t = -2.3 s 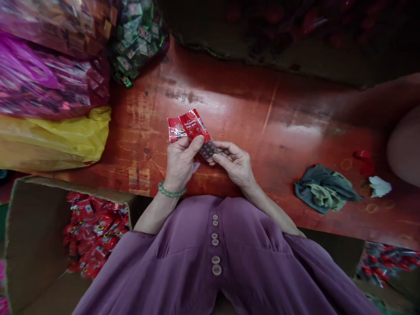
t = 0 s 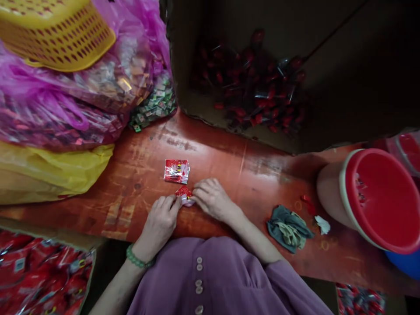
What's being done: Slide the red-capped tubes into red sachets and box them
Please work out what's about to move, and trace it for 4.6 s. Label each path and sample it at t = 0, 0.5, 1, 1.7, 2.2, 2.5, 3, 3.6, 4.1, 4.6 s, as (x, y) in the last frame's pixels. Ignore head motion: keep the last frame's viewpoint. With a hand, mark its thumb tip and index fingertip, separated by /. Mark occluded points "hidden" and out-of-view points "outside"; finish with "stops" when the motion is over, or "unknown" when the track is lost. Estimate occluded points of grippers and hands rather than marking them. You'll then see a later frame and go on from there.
left hand: (174, 206)/(182, 198) (177, 203)/(181, 198) (179, 201)/(181, 199) stops
right hand: (193, 194)/(193, 192) (232, 109)/(240, 105) (244, 115)/(241, 112) (237, 139)/(234, 138) (252, 139)/(245, 137) (253, 144)/(244, 138) (250, 140)/(242, 139) (253, 142)/(246, 138) (282, 165)/(283, 162) (294, 179)/(290, 172)

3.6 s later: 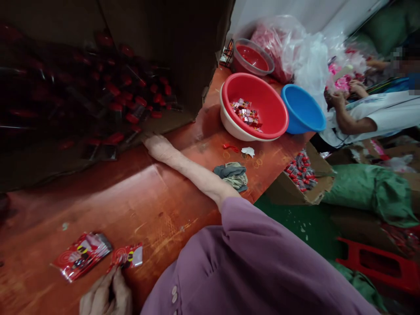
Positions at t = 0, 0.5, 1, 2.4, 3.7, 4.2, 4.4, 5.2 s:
red-capped tube: hidden hidden hidden hidden (137, 235) (140, 232) (139, 226) (135, 236)
left hand: (119, 277)/(110, 264) (117, 273)/(117, 269) (118, 273)/(116, 267) (110, 279)/(115, 272) (142, 255)/(148, 250) (141, 257)/(147, 251) (128, 257)/(129, 251) (130, 253)/(130, 250)
right hand: (149, 144)/(141, 144) (188, 141)/(186, 139) (210, 140)/(204, 136) (113, 146)/(110, 135) (129, 232)/(128, 223) (131, 227)/(130, 220) (132, 224)/(130, 212) (136, 240)/(130, 230)

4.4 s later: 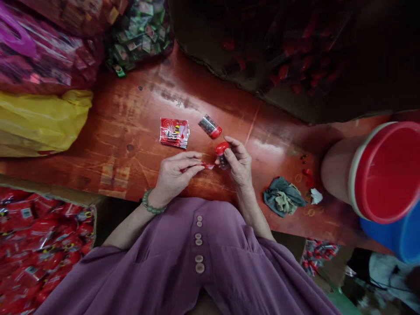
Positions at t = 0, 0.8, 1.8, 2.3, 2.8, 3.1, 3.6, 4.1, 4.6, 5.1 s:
red sachet: (206, 165) (204, 162) (202, 171) (207, 176) (200, 173) (202, 176) (200, 176) (205, 178) (197, 155) (195, 142)
red-capped tube: (222, 155) (223, 160) (214, 170) (218, 175) (215, 173) (218, 175) (216, 177) (221, 179) (217, 165) (211, 157)
left hand: (203, 166)/(205, 163) (204, 165)/(204, 163) (206, 173)/(208, 171) (210, 176)/(210, 177) (208, 176)/(208, 178) (210, 179)/(210, 179) (209, 179)/(208, 180) (212, 181)/(212, 180) (203, 165)/(202, 164) (206, 154)/(204, 155)
right hand: (225, 150)/(224, 140) (221, 163)/(225, 153) (212, 177)/(207, 169) (210, 182)/(201, 172) (209, 180)/(204, 174) (209, 185)/(205, 172) (207, 187)/(205, 177) (217, 184)/(214, 179) (214, 166)/(214, 160) (205, 160)/(204, 152)

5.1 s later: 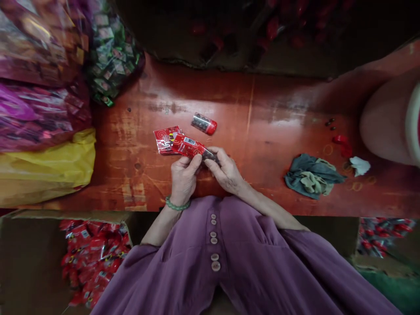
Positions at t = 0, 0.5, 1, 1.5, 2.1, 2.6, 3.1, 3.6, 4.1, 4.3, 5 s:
red sachet: (188, 146) (188, 148) (186, 150) (189, 159) (184, 169) (126, 213) hidden hidden hidden hidden hidden
red sachet: hidden hidden hidden hidden hidden (189, 165) (191, 161) (193, 162) (197, 161) stops
left hand: (201, 155)/(202, 155) (201, 151)/(204, 148) (197, 157)/(203, 152) (197, 172)/(203, 172) (193, 175)/(203, 168) (134, 212)/(141, 205) unknown
right hand: (205, 161)/(202, 152) (206, 163)/(199, 156) (205, 168)/(205, 166) (200, 176)/(202, 171) (193, 182)/(199, 177) (198, 177)/(197, 175) (195, 176)/(193, 164) (196, 169)/(193, 167) (247, 87)/(243, 86) (253, 51)/(259, 42) (236, 117)/(236, 102)

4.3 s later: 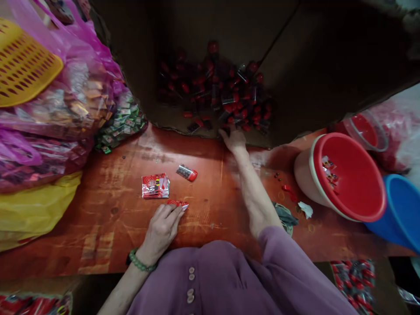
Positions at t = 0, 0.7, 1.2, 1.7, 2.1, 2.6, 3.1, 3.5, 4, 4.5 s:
red sachet: (177, 205) (179, 204) (185, 214) (188, 224) (191, 228) (183, 215) (177, 205) (169, 206) (173, 199) (170, 195)
red-capped tube: hidden (215, 169) (207, 213) (199, 223) (202, 228) (201, 216) (195, 215) (190, 214) (189, 212) (183, 210)
left hand: (180, 212)/(185, 206) (182, 210)/(185, 207) (189, 219)/(189, 219) (193, 225)/(193, 223) (196, 229)/(197, 228) (184, 218)/(187, 211) (187, 210)/(187, 211) (184, 208)/(184, 208) (186, 205)/(187, 208) (178, 203)/(180, 204)
right hand: (222, 130)/(225, 126) (212, 169)/(212, 159) (203, 218)/(200, 205) (198, 228)/(191, 220) (198, 233)/(189, 227) (194, 223)/(190, 212) (193, 220)/(188, 205) (188, 220)/(185, 203) (183, 218)/(187, 204) (182, 219)/(184, 201)

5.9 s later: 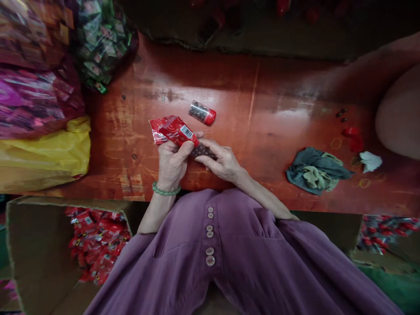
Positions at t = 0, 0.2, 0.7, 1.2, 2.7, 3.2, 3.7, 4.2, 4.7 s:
red-capped tube: (203, 113) (203, 113) (203, 113) (203, 113) (207, 113) (219, 104) (224, 133) (211, 141) (175, 148)
red sachet: (179, 132) (184, 135) (186, 145) (189, 150) hidden hidden hidden hidden hidden
red sachet: hidden hidden hidden hidden (170, 131) (173, 132) (172, 140) (172, 139) (166, 149)
left hand: (194, 140)/(195, 138) (198, 142)/(198, 140) (197, 154)/(202, 148) (196, 157)/(200, 157) unknown
right hand: (196, 159)/(191, 144) (196, 161)/(190, 146) (195, 166)/(197, 157) (194, 169)/(206, 153) (201, 120)/(203, 98) (215, 109)/(215, 95) (222, 136)/(215, 133) (196, 141)/(195, 141) (162, 167)/(162, 162)

